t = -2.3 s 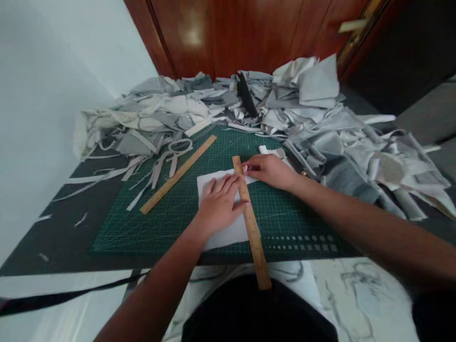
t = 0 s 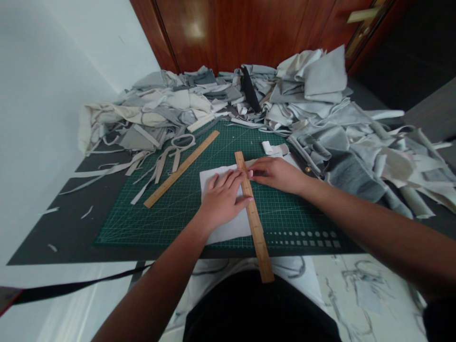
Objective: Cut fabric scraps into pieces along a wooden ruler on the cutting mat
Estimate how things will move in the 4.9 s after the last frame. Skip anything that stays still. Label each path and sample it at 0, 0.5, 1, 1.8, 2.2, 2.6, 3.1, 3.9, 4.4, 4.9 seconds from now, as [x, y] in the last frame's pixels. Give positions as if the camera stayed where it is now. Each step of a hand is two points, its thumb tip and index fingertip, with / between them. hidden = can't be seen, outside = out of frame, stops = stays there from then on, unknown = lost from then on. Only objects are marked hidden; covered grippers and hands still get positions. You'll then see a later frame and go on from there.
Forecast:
pink tailor's chalk: [250, 174] [251, 173] [247, 165] [367, 174] [371, 178] stops
black tailor's scissors: [307, 168] [307, 168] [307, 168] [307, 168] [307, 173] [305, 171] [336, 193] [281, 227] [273, 222] [273, 220]
left hand: [251, 197]/[246, 175] [252, 198]/[248, 175] [253, 199]/[248, 176] [251, 196]/[248, 176] [250, 196]/[246, 176] [251, 197]/[247, 175] [252, 198]/[248, 178] [247, 197]/[245, 176] [245, 197]/[246, 176] [240, 193]/[238, 179]
right hand: [252, 178]/[246, 178] [253, 179]/[247, 178] [249, 169]/[242, 167] [365, 177]/[368, 177] [317, 189]/[325, 185] [307, 194]/[321, 193] [346, 217]/[355, 231] [293, 243]/[294, 261] [276, 231]/[280, 244] [277, 234]/[283, 246]

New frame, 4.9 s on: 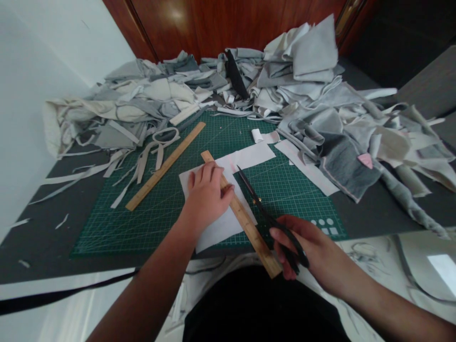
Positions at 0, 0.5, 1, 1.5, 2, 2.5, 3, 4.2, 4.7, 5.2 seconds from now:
black tailor's scissors: [265, 213] [261, 215] [263, 218] [260, 216] [260, 214] [260, 213] [261, 215] [250, 203] [244, 198] [240, 191]
white rectangular fabric piece: [221, 217] [221, 217] [221, 217] [221, 217] [221, 217] [221, 217] [221, 217] [212, 205] stops
left hand: [230, 187]/[226, 173] [233, 187]/[228, 179] [238, 200]/[239, 192] [236, 202]/[239, 194] stops
right hand: [267, 229]/[275, 240] [260, 234]/[268, 236] [270, 237]/[278, 241] [260, 234]/[270, 238] [259, 224]/[266, 234] [257, 228]/[268, 235] [258, 235]/[270, 240] [243, 219]/[257, 220] [239, 215]/[253, 216] [233, 207]/[248, 209]

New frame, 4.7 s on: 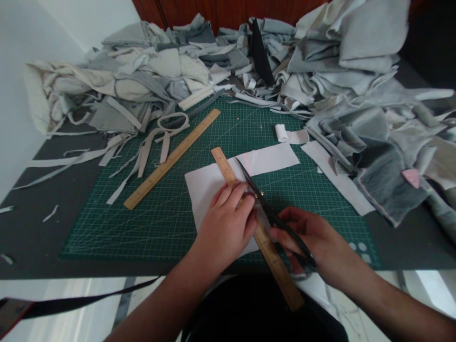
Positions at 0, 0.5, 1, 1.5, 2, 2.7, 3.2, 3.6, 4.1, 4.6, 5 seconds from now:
wooden ruler: [257, 228] [257, 228] [257, 229] [253, 228] [203, 225] [157, 233] [153, 225] stops
black tailor's scissors: [267, 209] [264, 202] [262, 201] [277, 186] [317, 174] [327, 185] stops
white rectangular fabric piece: [224, 212] [225, 212] [225, 211] [226, 208] [228, 213] [246, 233] [245, 207] [241, 202] [243, 199] [251, 226] [255, 243]
short white fabric offcut: hidden [267, 156] [267, 156] [283, 144] [293, 143] stops
left hand: [253, 211]/[256, 202] [254, 212]/[255, 204] [255, 212]/[255, 205] [251, 212]/[251, 209] [195, 206]/[195, 207] [184, 226]/[204, 204] [230, 216]/[223, 212] [224, 204]/[225, 197] [228, 200]/[230, 192] [246, 239]/[252, 220] [265, 265]/[251, 227]
right hand: [264, 234]/[276, 232] [259, 226]/[271, 224] [256, 222]/[270, 221] [271, 201]/[282, 203] [330, 198]/[330, 192] [284, 295]/[265, 280] [275, 203]/[269, 200] [269, 194]/[270, 188] [243, 250]/[236, 217] [296, 245]/[291, 210] [301, 269]/[295, 251]

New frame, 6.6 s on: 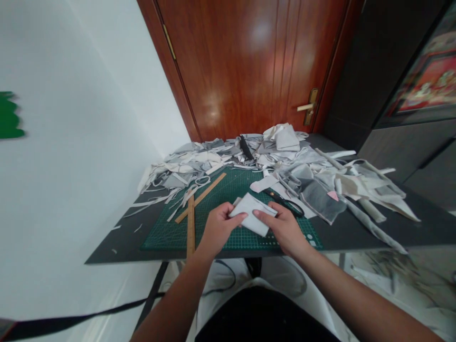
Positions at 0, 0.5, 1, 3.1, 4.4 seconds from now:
white rectangular fabric piece: [252, 213] [243, 209] [275, 119] [276, 134] [273, 125]
large cream cloth with seam: [157, 170] [157, 170] [157, 170] [165, 167] [206, 144]
left hand: [245, 213]/[238, 221] [240, 207]/[234, 197] [165, 158]/[163, 155] [153, 176]/[153, 178] [207, 135]/[208, 131]
right hand: [256, 212]/[261, 216] [249, 211]/[254, 203] [278, 125]/[277, 119] [271, 145]/[276, 142] [229, 137]/[225, 140]

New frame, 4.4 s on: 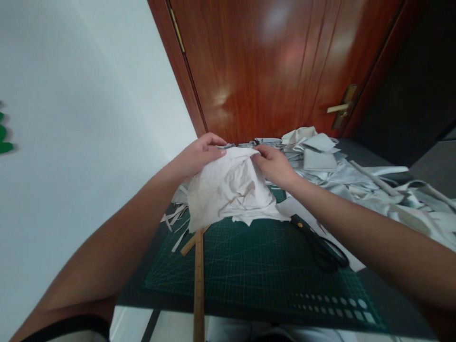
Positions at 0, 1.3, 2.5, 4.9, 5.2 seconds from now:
large cream cloth with seam: [229, 186] [241, 183] [278, 222] [237, 183] [242, 255]
left hand: [225, 155]/[226, 147] [222, 155]/[217, 159] [216, 167]/[226, 168] [77, 218]/[84, 199] [194, 289]/[197, 257]
right hand: [252, 155]/[246, 157] [264, 154]/[271, 150] [307, 179]/[286, 172] unknown

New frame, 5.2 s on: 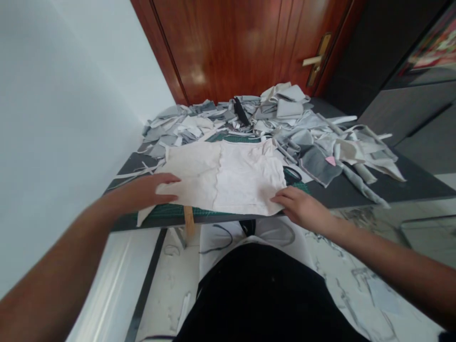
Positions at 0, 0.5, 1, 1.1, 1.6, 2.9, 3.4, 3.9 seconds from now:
large cream cloth with seam: [217, 177] [220, 173] [222, 174] [222, 175] [219, 168] [214, 98] [191, 63] [211, 127]
left hand: [178, 200]/[179, 185] [267, 213]/[272, 212] [246, 215]/[249, 213] [237, 212]/[241, 210] [198, 190]/[201, 192] [42, 103]/[38, 94] outside [34, 66]/[30, 63]
right hand: [285, 204]/[272, 201] [290, 214]/[282, 209] [302, 212]/[295, 212] [305, 206]/[300, 207] [317, 169]/[314, 168] outside unknown

